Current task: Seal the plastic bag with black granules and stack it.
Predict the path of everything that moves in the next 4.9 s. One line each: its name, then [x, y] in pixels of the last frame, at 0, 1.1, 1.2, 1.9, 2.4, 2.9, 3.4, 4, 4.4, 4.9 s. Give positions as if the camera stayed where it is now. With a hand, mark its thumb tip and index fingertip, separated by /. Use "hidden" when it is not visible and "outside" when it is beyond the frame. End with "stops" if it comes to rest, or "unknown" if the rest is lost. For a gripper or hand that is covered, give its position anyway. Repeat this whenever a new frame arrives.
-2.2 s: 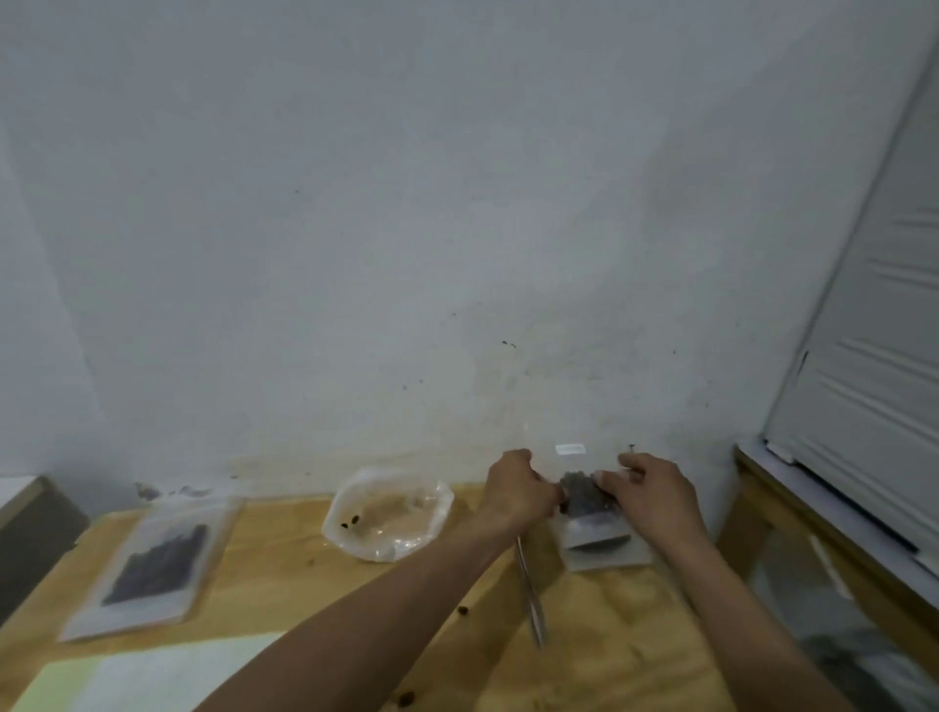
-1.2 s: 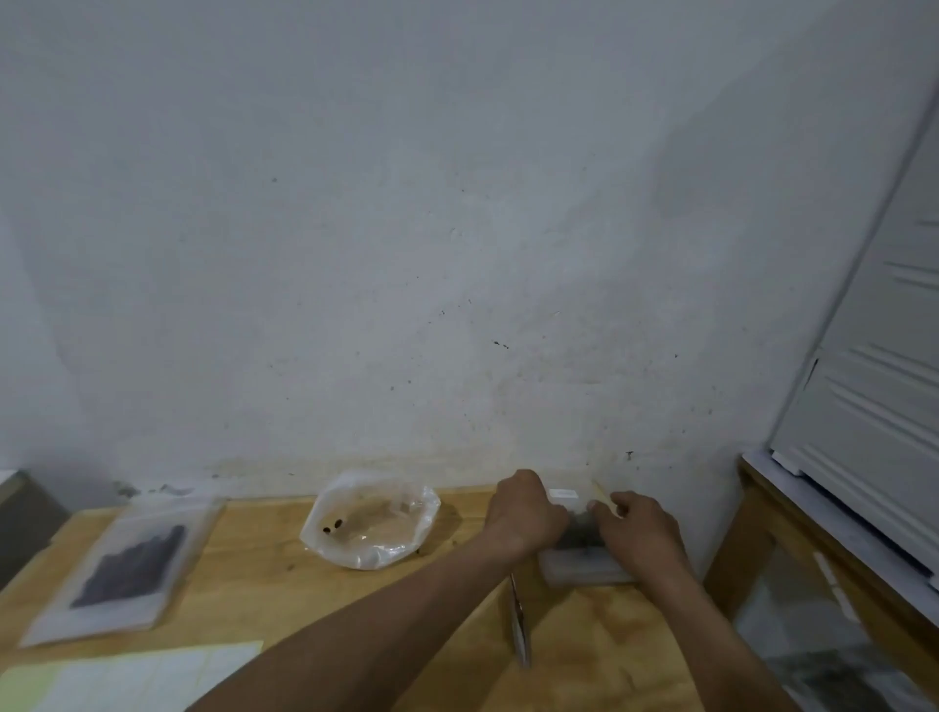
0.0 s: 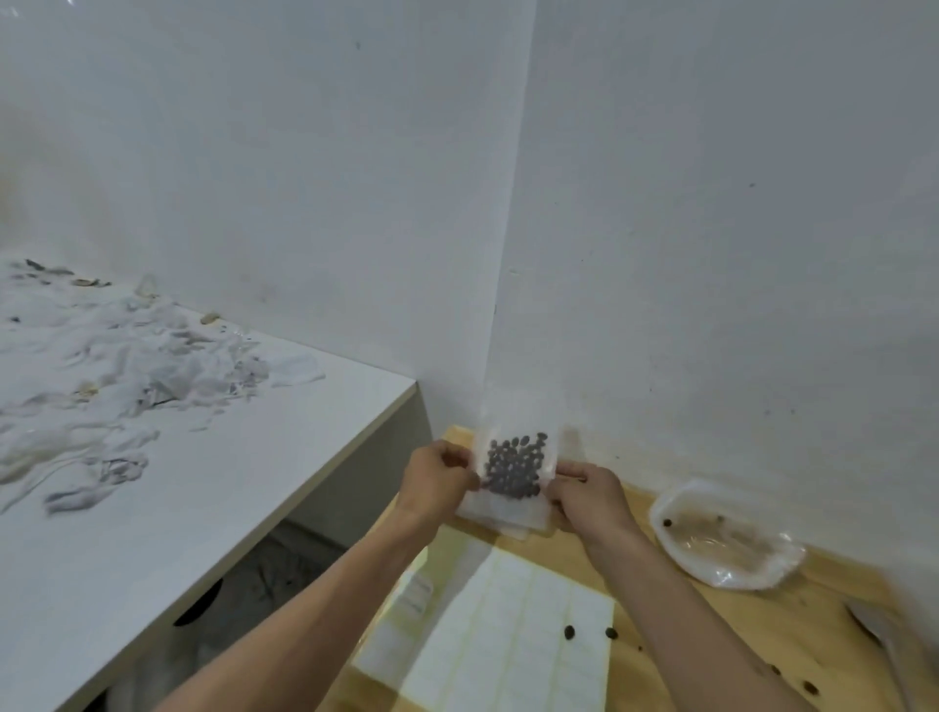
clear bag of black granules: [515, 465] [409, 462] [418, 462] [535, 466] [571, 458] [609, 444] [688, 463] outside outside outside
small white sticker: hidden [418, 565] [429, 528] [536, 407] [578, 403] [618, 384] [701, 398] outside outside outside
left hand: [478, 485]/[474, 469] [388, 411]/[393, 418] [396, 410]/[403, 421] [521, 395]/[530, 406] [562, 396]/[568, 402] [595, 378]/[600, 397] [668, 390]/[671, 410] outside/[931, 559] outside [908, 532]/[873, 503]
right hand: [544, 489]/[540, 476] [430, 553]/[447, 574] [442, 519]/[452, 525] [547, 396]/[543, 393] [583, 392]/[619, 371] [624, 377]/[619, 410] [709, 391]/[698, 435] outside outside outside

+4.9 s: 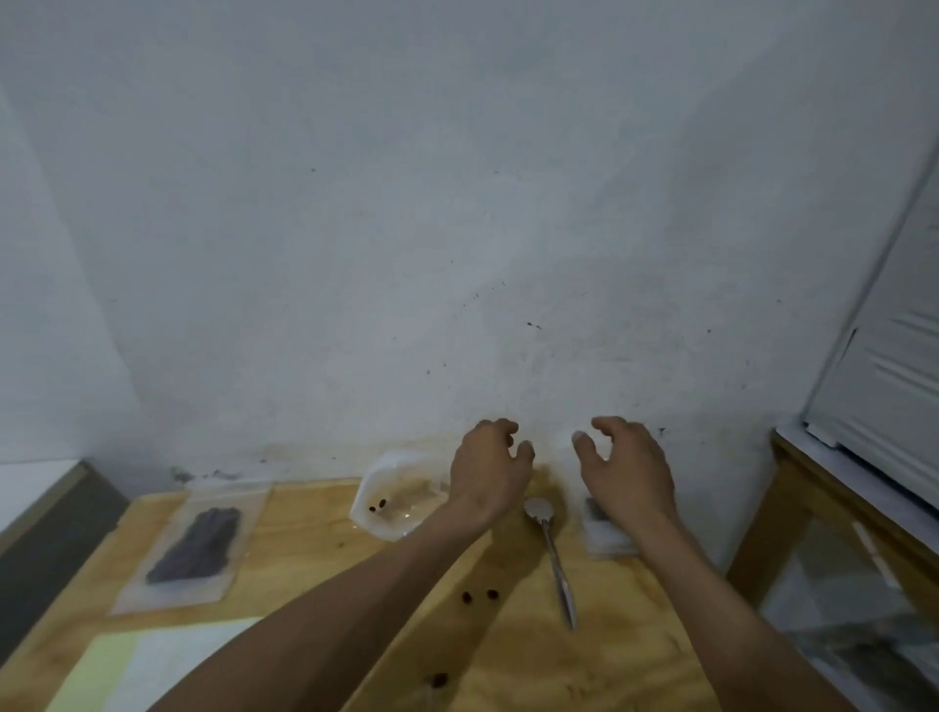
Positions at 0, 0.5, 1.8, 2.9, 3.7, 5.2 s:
clear bag of black granules: [197, 546] [197, 546] outside [113, 576] [165, 549] [623, 487]
small white sticker: outside outside outside [150, 491] [193, 473] [611, 440]
left hand: [527, 435]/[512, 419] [195, 471]/[184, 468] outside [112, 472]/[126, 483] [180, 474]/[177, 458] [609, 481]/[579, 465]
right hand: [578, 431]/[594, 419] [267, 454]/[284, 441] outside/[117, 694] [160, 481]/[158, 479] [196, 458]/[263, 404] [641, 467]/[654, 445]

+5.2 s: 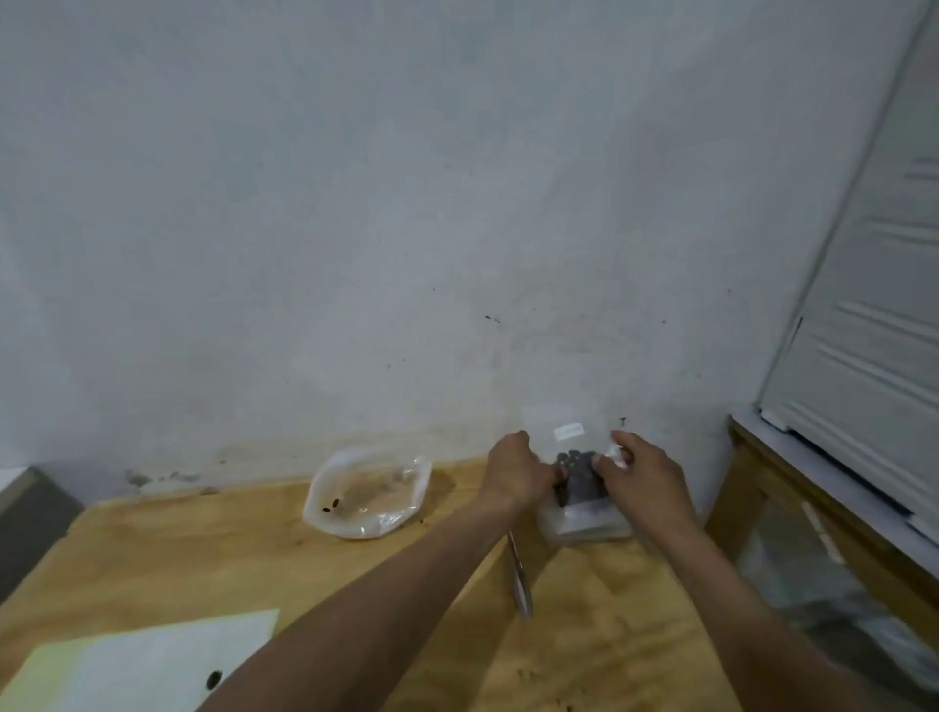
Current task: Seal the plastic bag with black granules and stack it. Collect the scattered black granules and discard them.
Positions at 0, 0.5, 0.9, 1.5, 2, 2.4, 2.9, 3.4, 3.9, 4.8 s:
clear bag of black granules: [578, 476] [579, 483] [555, 500] stops
small white sticker: [569, 430] [567, 452] stops
left hand: [566, 470]/[539, 456] [558, 468]/[528, 446] [421, 398]/[420, 384] [266, 544]/[253, 510] [265, 546]/[254, 515] [264, 546]/[253, 514] [264, 546]/[255, 519] [264, 547]/[255, 520] [282, 581]/[266, 529] [293, 570]/[273, 591]
right hand: [597, 456]/[611, 434] [600, 465]/[611, 452] [504, 417]/[512, 397] [312, 613]/[311, 586] [315, 582]/[289, 587] [241, 668]/[245, 647] [250, 604]/[241, 634] [190, 684]/[204, 687] outside [393, 551]/[387, 566]

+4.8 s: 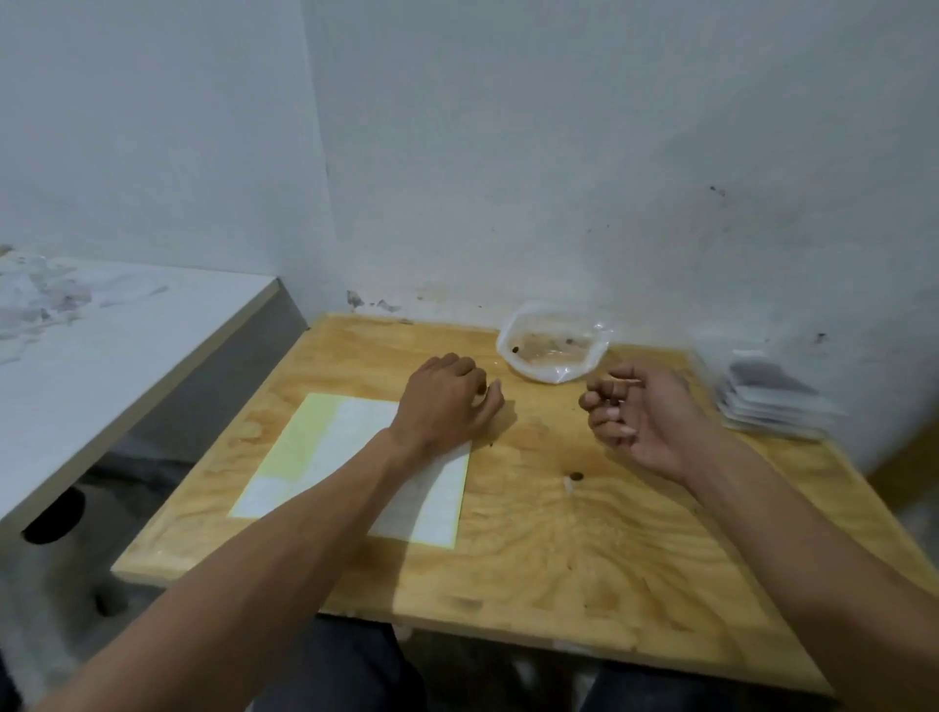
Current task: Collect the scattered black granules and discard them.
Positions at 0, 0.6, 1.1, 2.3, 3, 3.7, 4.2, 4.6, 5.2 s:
clear plastic container: [553, 344] [553, 344] [553, 344] [553, 344] [556, 340] [496, 267] [496, 280] [531, 288] [914, 408]
black granule: [575, 476] [575, 476] [587, 498] hidden hidden hidden hidden hidden hidden
left hand: [495, 384]/[472, 399] [549, 428]/[540, 392] [549, 427]/[540, 391] [565, 431]/[545, 392] [517, 331]/[505, 311] [452, 277]/[448, 280] [448, 285]/[447, 286] [485, 291]/[483, 292] [835, 391]/[823, 395]
right hand: [598, 380]/[591, 391] [580, 445]/[582, 454] [591, 512]/[584, 487] [657, 406]/[636, 410] [611, 399]/[621, 418] [581, 336]/[591, 359] [572, 333]/[576, 354] [624, 333]/[621, 330] outside

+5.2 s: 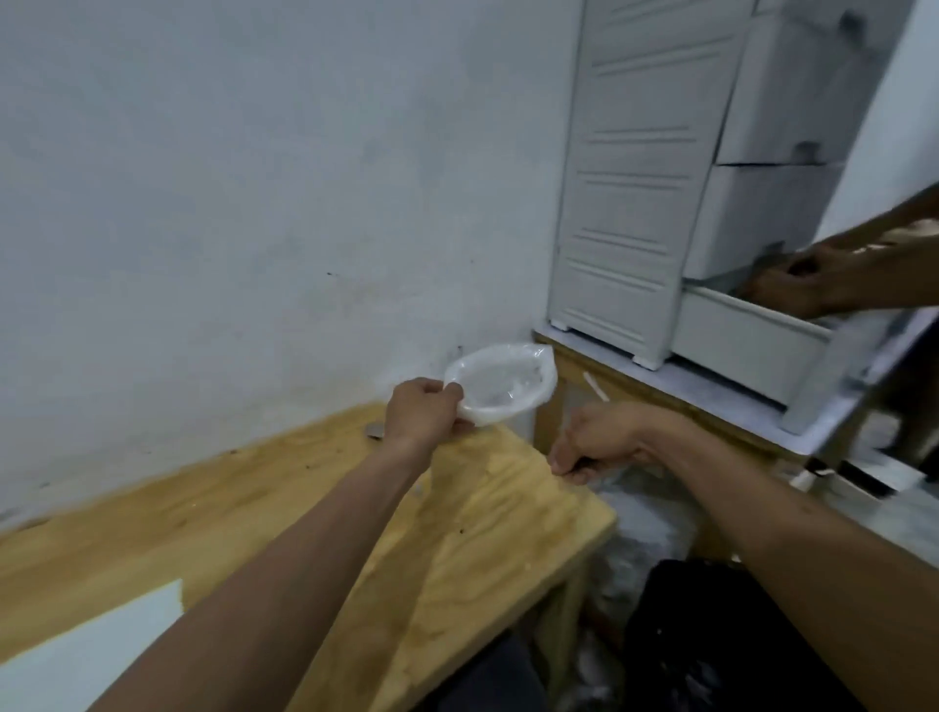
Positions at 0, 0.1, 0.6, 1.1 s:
clear plastic container: [500, 382] [560, 391] [753, 536] [736, 690]
left hand: [458, 393]/[456, 397] [518, 399]/[515, 400] [702, 525]/[703, 532] [740, 612]/[721, 611]
right hand: [558, 471]/[568, 475] [616, 495]/[624, 498] [771, 653]/[761, 646] outside

